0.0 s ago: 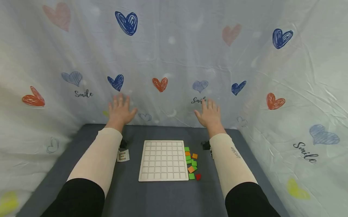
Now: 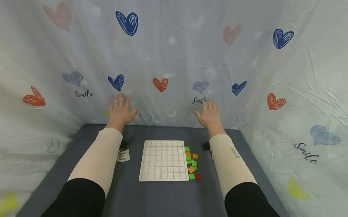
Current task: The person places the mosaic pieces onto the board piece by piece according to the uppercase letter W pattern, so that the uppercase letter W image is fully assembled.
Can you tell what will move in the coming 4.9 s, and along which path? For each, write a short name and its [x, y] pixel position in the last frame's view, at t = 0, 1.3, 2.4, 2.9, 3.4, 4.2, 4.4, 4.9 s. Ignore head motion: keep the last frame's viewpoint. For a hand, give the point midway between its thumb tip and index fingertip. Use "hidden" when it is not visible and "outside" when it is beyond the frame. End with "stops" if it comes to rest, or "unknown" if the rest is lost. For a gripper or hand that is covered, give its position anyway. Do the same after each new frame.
green square tile: [187, 149] [187, 149] [187, 149] [187, 149] [188, 147] [179, 146] [176, 149] [174, 153]

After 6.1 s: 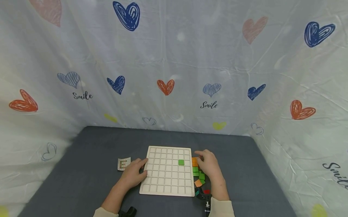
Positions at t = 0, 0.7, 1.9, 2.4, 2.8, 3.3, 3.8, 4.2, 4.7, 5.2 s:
orange square tile: hidden [203, 167] [203, 158] [190, 161] [183, 168] stops
right hand: [195, 156] [203, 168] [202, 160] [189, 163] [182, 169] [181, 171] [183, 167] [193, 161] [195, 163] [195, 170]

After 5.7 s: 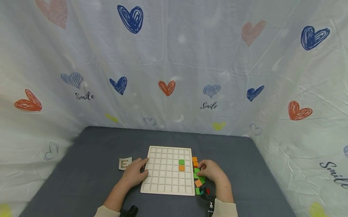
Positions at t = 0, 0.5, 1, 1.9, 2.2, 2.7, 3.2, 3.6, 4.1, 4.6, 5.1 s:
green square tile: [197, 171] [198, 167] [196, 165] [181, 177] stops
red quarter-circle tile: [208, 190] [208, 190] [208, 190] [208, 190] [208, 190] [208, 190] [207, 192] [209, 189] [193, 175] [184, 178] [181, 183]
right hand: [197, 172] [197, 170] [194, 167] [181, 179] [181, 178] [190, 170] [204, 195] [207, 192] [192, 178] [184, 182] [182, 185]

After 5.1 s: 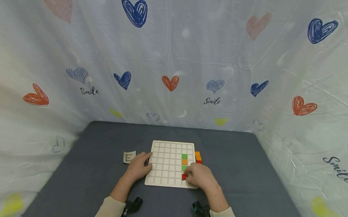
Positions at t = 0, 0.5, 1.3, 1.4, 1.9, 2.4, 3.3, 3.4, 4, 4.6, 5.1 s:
green square tile: [199, 169] [199, 169] [199, 169] [199, 169] [199, 168] [199, 168] [191, 159] [187, 162] [178, 175] stops
right hand: [185, 178] [183, 177] [201, 167] [201, 169] [198, 171] [199, 171] [190, 162] [186, 163] [178, 176] [178, 176] [192, 165]

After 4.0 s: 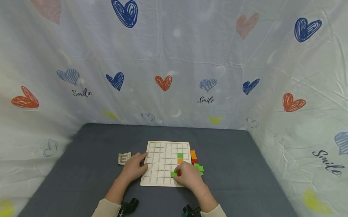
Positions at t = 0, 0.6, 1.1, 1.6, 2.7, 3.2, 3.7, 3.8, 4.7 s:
orange square tile: [194, 157] [194, 157] [194, 157] [194, 157] [194, 157] [193, 158] [192, 159] [192, 159] [185, 154]
right hand: [174, 176] [174, 175] [187, 164] [197, 165] [194, 160] [194, 162] [192, 163] [192, 163] [186, 156]

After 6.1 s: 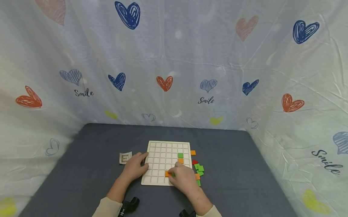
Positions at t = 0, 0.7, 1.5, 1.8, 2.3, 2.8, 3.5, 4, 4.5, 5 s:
green square tile: [201, 168] [201, 168] [201, 168] [201, 168] [201, 166] [199, 158] [172, 161] [166, 165] stops
right hand: [169, 175] [179, 164] [200, 164] [201, 169] [201, 168] [198, 160] [173, 162] [166, 166] stops

